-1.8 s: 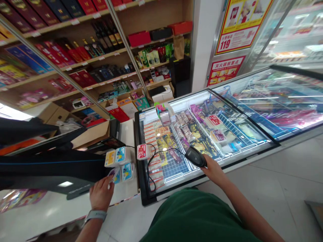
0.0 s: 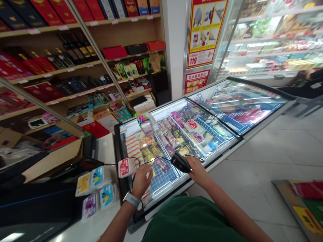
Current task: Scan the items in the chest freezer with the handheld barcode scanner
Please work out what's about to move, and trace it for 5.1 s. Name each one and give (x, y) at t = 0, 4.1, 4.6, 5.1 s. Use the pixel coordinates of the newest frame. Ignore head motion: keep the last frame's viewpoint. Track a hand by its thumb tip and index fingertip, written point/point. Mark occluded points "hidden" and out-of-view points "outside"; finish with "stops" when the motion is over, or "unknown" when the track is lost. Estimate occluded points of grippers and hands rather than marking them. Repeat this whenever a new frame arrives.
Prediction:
black handheld barcode scanner: (181, 163) hidden (180, 168) (179, 170)
small tub with red label: (192, 124) (191, 123) (176, 139) (163, 151)
left hand: (152, 171)/(154, 167) (187, 129)/(191, 129) (170, 140)/(172, 137) (160, 153)/(159, 147)

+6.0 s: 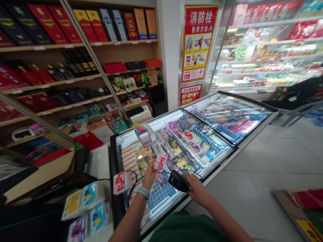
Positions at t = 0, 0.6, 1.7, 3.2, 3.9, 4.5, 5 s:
black handheld barcode scanner: (179, 181) (180, 178) stops
small tub with red label: (160, 163) (154, 160) (150, 158) (151, 158) (151, 157) (151, 157) (141, 165)
left hand: (159, 169)/(156, 159) (154, 166)/(150, 157) (148, 164)/(147, 157) (149, 164)/(147, 156) (149, 164)/(147, 156) (149, 164)/(147, 156) (139, 172)/(134, 162)
right hand: (190, 190)/(180, 179) (190, 186)/(181, 176) (190, 183)/(182, 173) stops

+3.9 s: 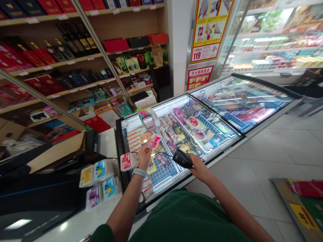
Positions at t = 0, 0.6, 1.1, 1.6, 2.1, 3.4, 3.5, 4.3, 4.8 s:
small tub with red label: (154, 141) (154, 141) (144, 148) (92, 172) (98, 191) (108, 187) stops
left hand: (153, 148)/(150, 140) (152, 147)/(150, 139) (143, 153)/(138, 145) (88, 179)/(84, 174) (96, 202)/(98, 196) (115, 193)/(113, 190) (117, 192)/(115, 189) (138, 176)/(139, 174) (151, 165)/(153, 164)

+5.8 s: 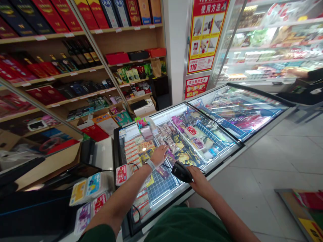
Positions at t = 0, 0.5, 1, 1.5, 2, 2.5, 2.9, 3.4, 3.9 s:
black handheld barcode scanner: (182, 172) (183, 172) (185, 170) (188, 168) (189, 169) (188, 170) (187, 171) (184, 173) (184, 174)
small tub with purple label: (198, 143) (198, 143) (198, 143) (198, 143) (198, 141) (192, 150) (178, 153) (162, 156) (164, 155)
left hand: (166, 155)/(169, 147) (173, 150)/(177, 141) (181, 145)/(185, 136) (191, 148)/(199, 141) (197, 148)/(204, 145) (188, 152)/(194, 147) (177, 160)/(179, 150) (164, 160)/(160, 151) (164, 158)/(162, 151)
right hand: (192, 181)/(183, 171) (194, 181)/(185, 170) (195, 180)/(186, 168) (197, 178)/(189, 167) (197, 178)/(190, 166) (196, 179)/(188, 168) (195, 180)/(187, 170) (193, 183)/(185, 172) (193, 183)/(186, 173)

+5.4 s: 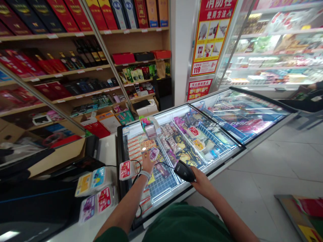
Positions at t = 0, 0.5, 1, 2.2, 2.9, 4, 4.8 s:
small tub with purple label: (153, 154) (154, 155) hidden (157, 148) (158, 148) (158, 148) (128, 167)
right hand: (194, 181)/(186, 172) (194, 181)/(186, 171) (194, 181)/(185, 171) (191, 175)/(184, 167) stops

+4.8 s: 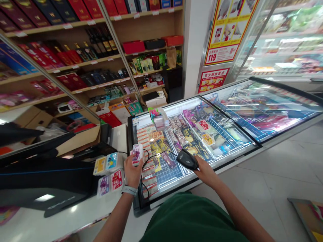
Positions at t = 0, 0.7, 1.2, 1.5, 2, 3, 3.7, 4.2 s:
black handheld barcode scanner: (187, 160) (187, 160) (187, 160) (188, 160) (189, 161) (192, 160) (195, 158) (199, 158)
left hand: (143, 160)/(137, 154) (138, 162)/(130, 158) (140, 162)/(130, 155) (143, 161)/(133, 152) (150, 157)/(145, 149) (171, 148)/(170, 138) unknown
right hand: (195, 168)/(190, 160) (196, 168)/(190, 162) (196, 168)/(190, 161) (196, 168)/(190, 160) (197, 169)/(191, 161) (201, 169)/(195, 161) (202, 168)/(198, 161) (205, 169)/(202, 161)

